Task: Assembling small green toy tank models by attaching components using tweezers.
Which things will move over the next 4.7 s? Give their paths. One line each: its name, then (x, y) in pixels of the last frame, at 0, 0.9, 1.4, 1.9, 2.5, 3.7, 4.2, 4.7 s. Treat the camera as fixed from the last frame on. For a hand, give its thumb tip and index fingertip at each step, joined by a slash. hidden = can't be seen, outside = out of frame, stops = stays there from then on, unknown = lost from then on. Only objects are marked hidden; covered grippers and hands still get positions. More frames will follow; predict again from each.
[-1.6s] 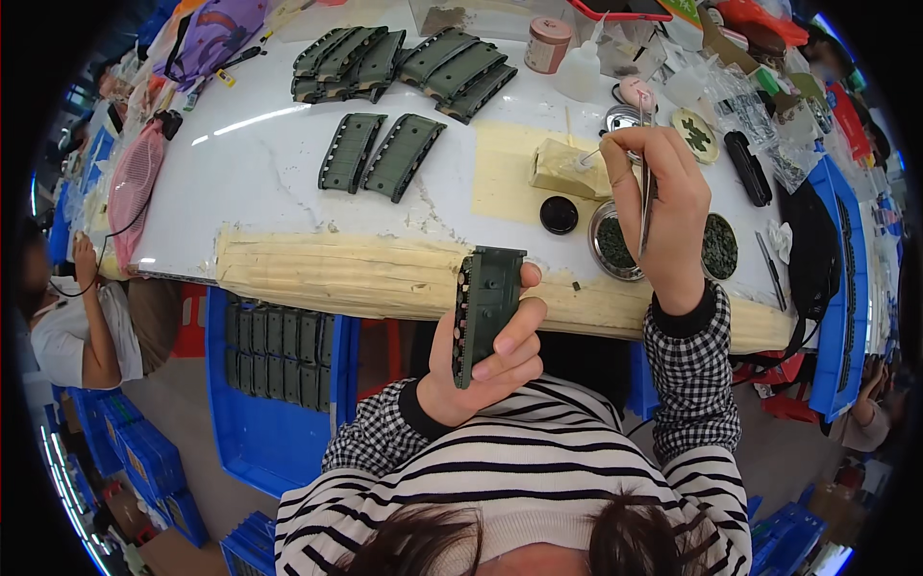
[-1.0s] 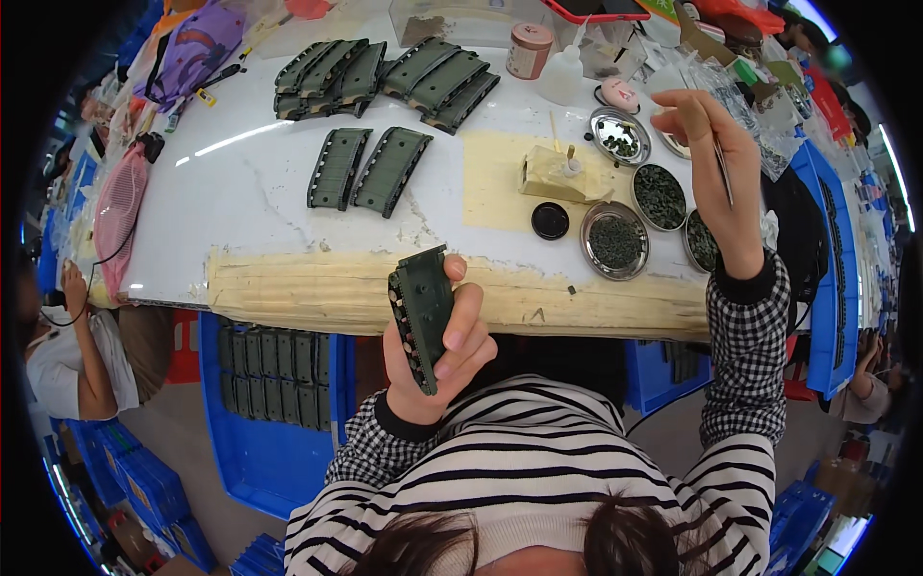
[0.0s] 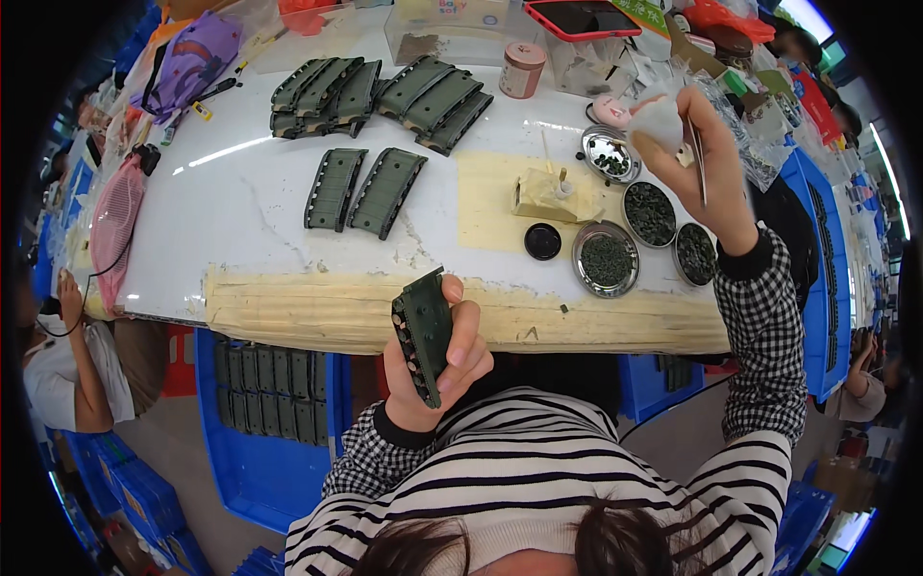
green toy tank hull: (423, 334) (424, 337) (424, 336) (424, 336) (423, 337) (458, 335) (498, 325) (489, 325)
metal tweezers: (697, 151) (689, 179) (687, 180) (677, 223) (656, 227) (580, 98) (666, 115) (598, 326)
translucent glue bottle: (656, 122) (654, 179) (653, 179) (643, 221) (633, 229) (550, 97) stops
left hand: (397, 311)/(456, 292) (407, 307)/(452, 290) (392, 314)/(455, 293) (395, 313)/(455, 293) (405, 308)/(452, 291) (430, 298)/(470, 277) (490, 312)/(496, 283) (484, 312)/(458, 258)
right hand: (638, 138)/(649, 121) (684, 194)/(671, 164) (685, 193)/(671, 165) (665, 234)/(655, 204) (654, 233)/(643, 214) (540, 103)/(560, 86) (623, 96)/(619, 77) (584, 329)/(583, 317)

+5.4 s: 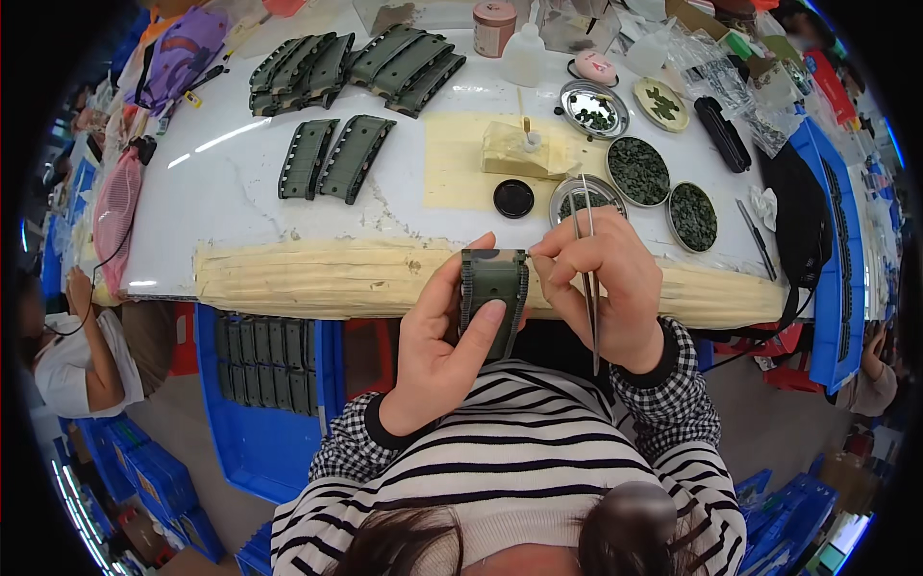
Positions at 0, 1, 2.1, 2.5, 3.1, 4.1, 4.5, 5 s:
metal tweezers: (590, 276) (679, 274) (704, 229) (704, 225) (672, 266) (659, 338) (562, 369) (596, 357)
right hand: (546, 270)/(563, 268) (647, 263)/(655, 248) (697, 219)/(700, 211) (692, 215)/(693, 204) (666, 237)/(667, 224) (613, 278)/(613, 253) (531, 306)/(523, 272) (531, 308)/(529, 287)

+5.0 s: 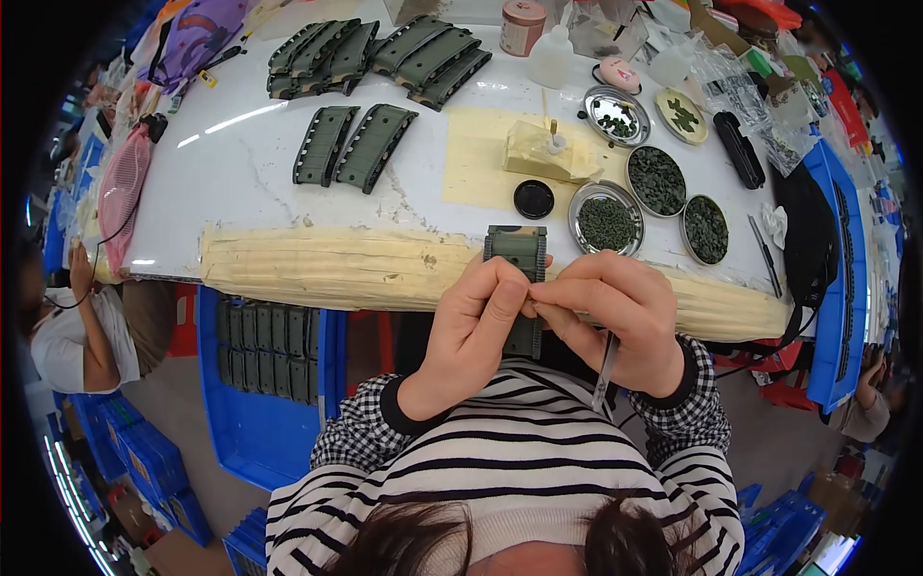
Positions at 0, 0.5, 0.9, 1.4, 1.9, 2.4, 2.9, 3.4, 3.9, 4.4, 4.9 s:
green toy tank hull: (516, 291) (523, 290) (523, 296) (530, 292) (528, 295) (498, 281) (484, 261) (490, 274) (494, 273) (487, 249) (498, 252)
metal tweezers: (607, 363) (617, 354) (586, 350) (592, 359) (606, 358) (681, 225) (592, 160) (645, 193) (649, 183) (652, 175) (648, 223)
thin glue applicator stick: (554, 128) (554, 128) (554, 128) (554, 128) (554, 128) (554, 128) (547, 122) (542, 168) (564, 147) (580, 132) (539, 178)
left hand: (513, 282)/(527, 309) (530, 292)/(492, 207) (525, 302)/(511, 215) (528, 306)/(514, 217) (536, 308)/(507, 213) (499, 286)/(512, 247) (451, 212)/(505, 210) (463, 217)/(529, 208) (466, 217)/(533, 209) (483, 234)/(507, 192) (497, 271)/(506, 182)
right hand: (545, 310)/(546, 290) (566, 283)/(574, 260) (554, 285)/(553, 254) (552, 296)/(550, 261) (541, 299)/(552, 264) (621, 172)/(618, 155) (572, 135)/(567, 118) (568, 159)/(553, 158) unknown

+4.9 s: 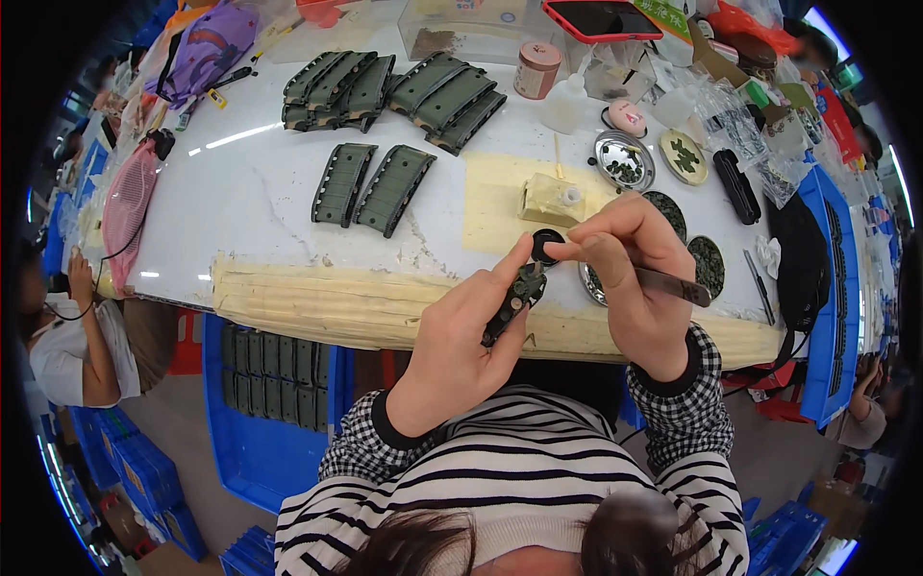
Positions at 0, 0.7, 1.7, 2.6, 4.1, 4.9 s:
green toy tank hull: (516, 300) (518, 306) (480, 325) (489, 335) (492, 310) (262, 246)
metal tweezers: (656, 281) (643, 275) (666, 326) (633, 339) (609, 296) (628, 276)
thin glue applicator stick: (562, 242) (553, 247) (584, 191) stops
left hand: (513, 315)/(526, 235) (518, 321)/(533, 235) (462, 277)/(524, 258) (477, 281)/(533, 270) (500, 321)/(503, 275) (292, 239)/(256, 212)
right hand: (586, 240)/(578, 232) (576, 243)/(567, 238) (652, 340)/(617, 262) (572, 346)/(568, 297) (571, 304)/(561, 283) (600, 286)/(587, 275)

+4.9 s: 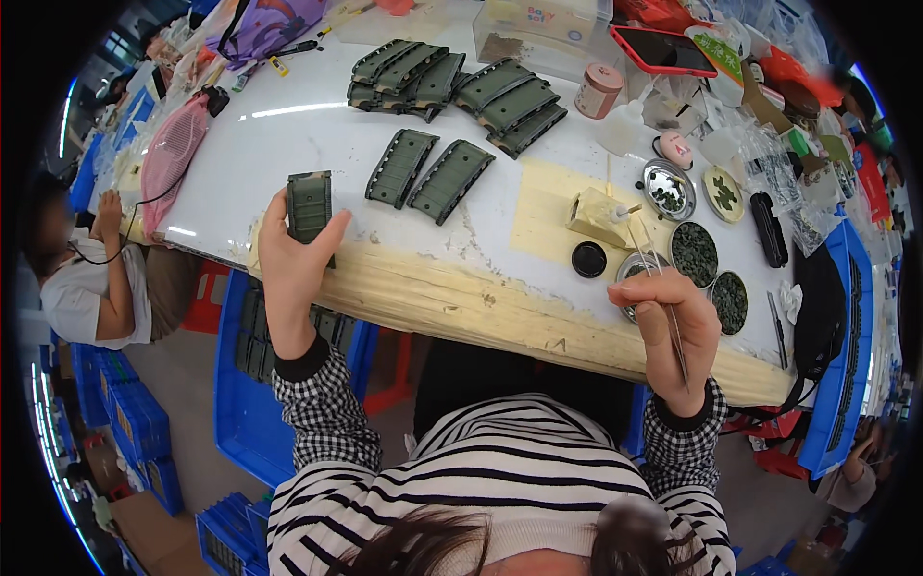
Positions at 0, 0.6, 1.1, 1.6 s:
metal tweezers: (663, 295) (661, 301) (648, 312) (659, 312)
green toy tank hull: (401, 167) (401, 167) (403, 161) (478, 219)
left hand: (342, 211)/(308, 179) (429, 194)/(393, 166) (416, 167)/(383, 146) (458, 250)/(426, 174)
right hand: (636, 302)/(626, 289) (629, 314)/(620, 296) (617, 329)/(611, 309) (616, 326)/(619, 315)

